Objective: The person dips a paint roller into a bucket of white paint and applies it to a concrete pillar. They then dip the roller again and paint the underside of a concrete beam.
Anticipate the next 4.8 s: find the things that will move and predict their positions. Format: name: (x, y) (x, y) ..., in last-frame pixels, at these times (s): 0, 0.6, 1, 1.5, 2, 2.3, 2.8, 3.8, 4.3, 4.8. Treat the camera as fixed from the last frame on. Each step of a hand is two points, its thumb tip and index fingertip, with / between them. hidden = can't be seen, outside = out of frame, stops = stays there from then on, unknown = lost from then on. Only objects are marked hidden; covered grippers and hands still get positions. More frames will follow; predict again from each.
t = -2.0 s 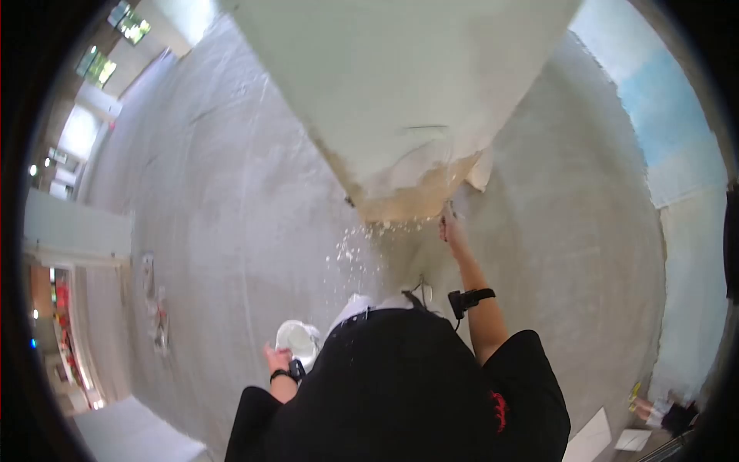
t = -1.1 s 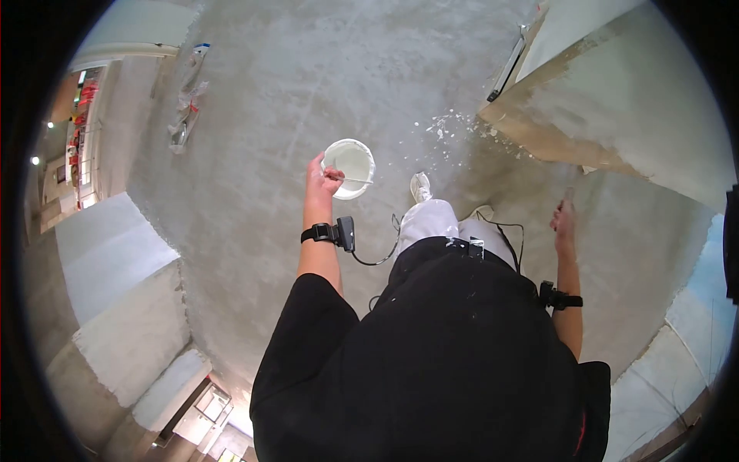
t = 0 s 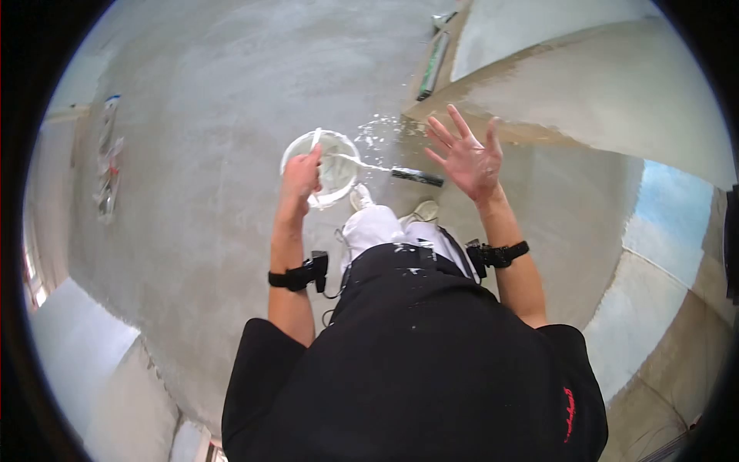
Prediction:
white paint bucket: (322, 169) (337, 173) (344, 173) (344, 175) (342, 175) (340, 175) (339, 177) (350, 184) (366, 189) (398, 202)
paint roller with black handle: (372, 166) (389, 182) (395, 187) (390, 186) (395, 180) (418, 172) (416, 175) (519, 191) (536, 169) (524, 152)
left hand: (318, 145)/(321, 165) (340, 150)/(337, 172) (351, 150)/(344, 168) (354, 150)/(347, 171) (351, 149)/(345, 168) (352, 150)/(345, 169) (347, 152)/(336, 178) (354, 156)/(348, 174) (357, 162)/(350, 181) (389, 176)/(378, 195)
right hand: (486, 121)/(446, 113) (452, 162)/(459, 147) (448, 172)/(459, 182) (412, 205)/(433, 195) (420, 205)/(437, 204) (443, 208)/(459, 212) (438, 211)/(452, 217) (513, 206)/(505, 221) (529, 184)/(521, 194) (519, 172)/(510, 180)

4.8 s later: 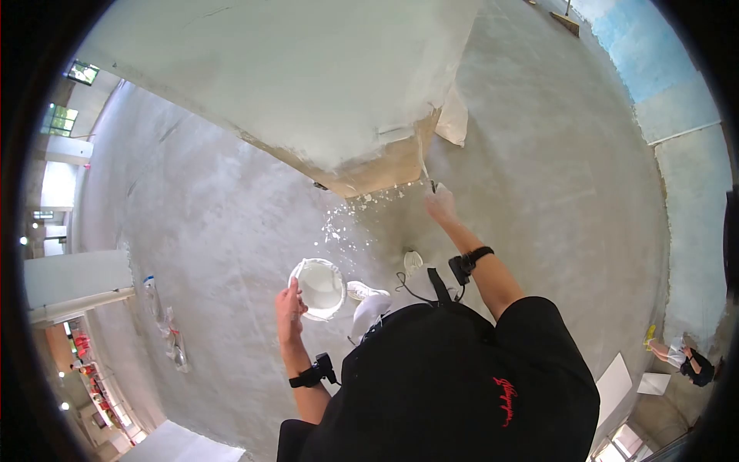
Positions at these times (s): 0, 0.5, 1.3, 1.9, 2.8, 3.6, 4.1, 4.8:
white paint bucket: (316, 289) (322, 283) (321, 287) (323, 284) (332, 280) (335, 277) stops
paint roller with black handle: (421, 158) (401, 153) (395, 141) (388, 153) (449, 128) (443, 141) (446, 135) (412, 155)
left hand: (292, 277)/(300, 291) (302, 271)/(311, 285) (303, 277)/(312, 290) (306, 273)/(315, 287) (317, 270)/(323, 285) (320, 267)/(326, 283) stops
right hand: (427, 181)/(433, 193) (409, 179)/(408, 190) (402, 167)/(401, 182) (392, 171)/(392, 186) (458, 154)/(454, 170) (449, 159)/(448, 174) (453, 156)/(451, 171) (413, 170)/(413, 181)

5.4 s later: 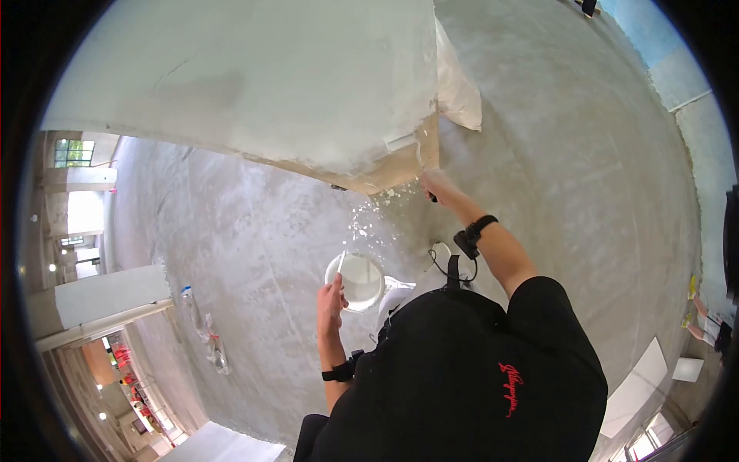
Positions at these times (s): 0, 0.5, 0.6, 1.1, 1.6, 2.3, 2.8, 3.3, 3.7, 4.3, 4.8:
paint roller with black handle: (419, 156) (421, 144) (419, 145) (413, 160) (459, 132) (456, 127) (457, 135) (452, 136) (445, 131) (439, 143) (439, 144)
right hand: (418, 173)/(421, 183) (431, 164)/(433, 175) (429, 163)/(431, 174) (414, 166)/(416, 174) (472, 151)/(471, 163) (469, 148)/(467, 161) (466, 152)/(465, 163) (459, 153)/(458, 164) (454, 153)/(453, 164) (444, 159)/(444, 167) (442, 154)/(442, 163)

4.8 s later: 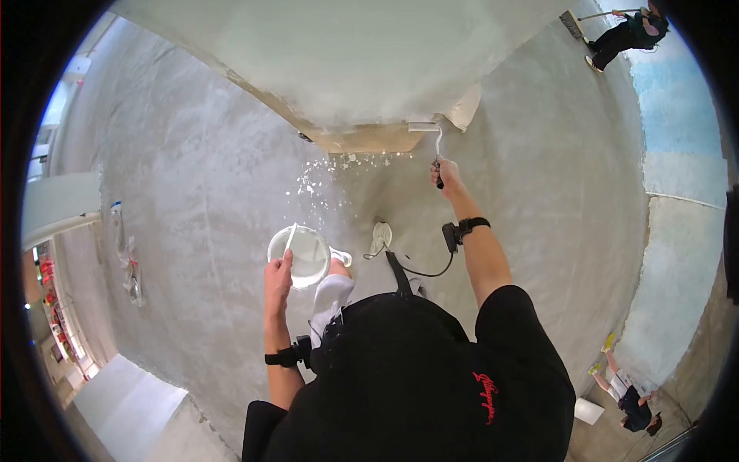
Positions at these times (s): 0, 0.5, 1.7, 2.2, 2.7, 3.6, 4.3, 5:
white paint bucket: (299, 256) (291, 256) (258, 272) (203, 268) (195, 256) (194, 255) (198, 263) (197, 262)
paint roller with black handle: (439, 144) (441, 144) (339, 147) (254, 87) (274, 97) (291, 92) (280, 91) (263, 86)
left hand: (290, 250)/(292, 267) (284, 249)/(286, 268) (249, 261)/(252, 276) (202, 254)/(204, 274) (186, 245)/(192, 259) (189, 245)/(191, 262) (192, 254)/(195, 270) (192, 253)/(195, 271)
right hand: (437, 155)/(434, 164) (446, 157)/(441, 165) (357, 168)/(356, 184) (266, 143)/(268, 158) (277, 146)/(275, 160) (273, 153)/(284, 154) (274, 144)/(272, 154) (269, 131)/(265, 148)

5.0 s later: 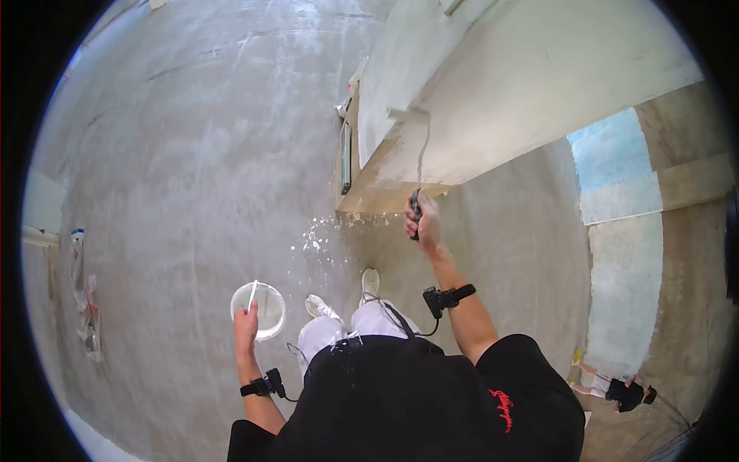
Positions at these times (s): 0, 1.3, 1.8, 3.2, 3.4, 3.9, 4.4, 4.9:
white paint bucket: (257, 311) (257, 314) (259, 313) (268, 303) (273, 302) (279, 302) (279, 294) (287, 292)
paint roller with black handle: (421, 155) (409, 170) (389, 183) (392, 195) (386, 201) (376, 203) (409, 170) (377, 196)
left hand: (253, 300)/(252, 320) (252, 306)/(251, 326) (252, 304)/(250, 325) (263, 300)/(258, 319) (268, 299)/(263, 317) (273, 301)/(267, 317) (276, 293)/(270, 309) (282, 291)/(273, 309)
right hand: (423, 190)/(412, 202) (418, 195)/(409, 207) (394, 199)/(388, 211) (395, 211)/(389, 223) (387, 212)/(381, 221) (374, 207)/(370, 214) (414, 198)/(407, 210) (377, 205)/(372, 214)

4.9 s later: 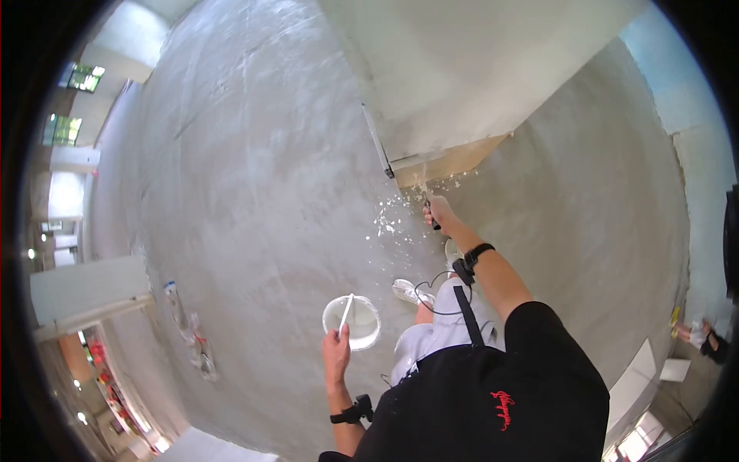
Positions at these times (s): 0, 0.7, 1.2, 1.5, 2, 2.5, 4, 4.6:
white paint bucket: (352, 322) (361, 316) (365, 320) (366, 323) (377, 331) (385, 338) (378, 327) (380, 328)
paint roller with black handle: (424, 181) (434, 184) (478, 173) (518, 167) (569, 150) (606, 115) (584, 155) hidden
left hand: (346, 325)/(342, 341) (352, 322)/(347, 336) (359, 327)/(351, 339) (358, 326)/(350, 339) (365, 334)/(357, 348) (370, 336)/(361, 353) (366, 329)/(359, 337) (367, 330)/(357, 343)
right hand: (428, 192)/(426, 204) (438, 195)/(433, 207) (488, 200)/(482, 221) (524, 184)/(521, 201) (579, 195)/(572, 218) (617, 186)/(604, 211) (590, 192)/(583, 210) unknown

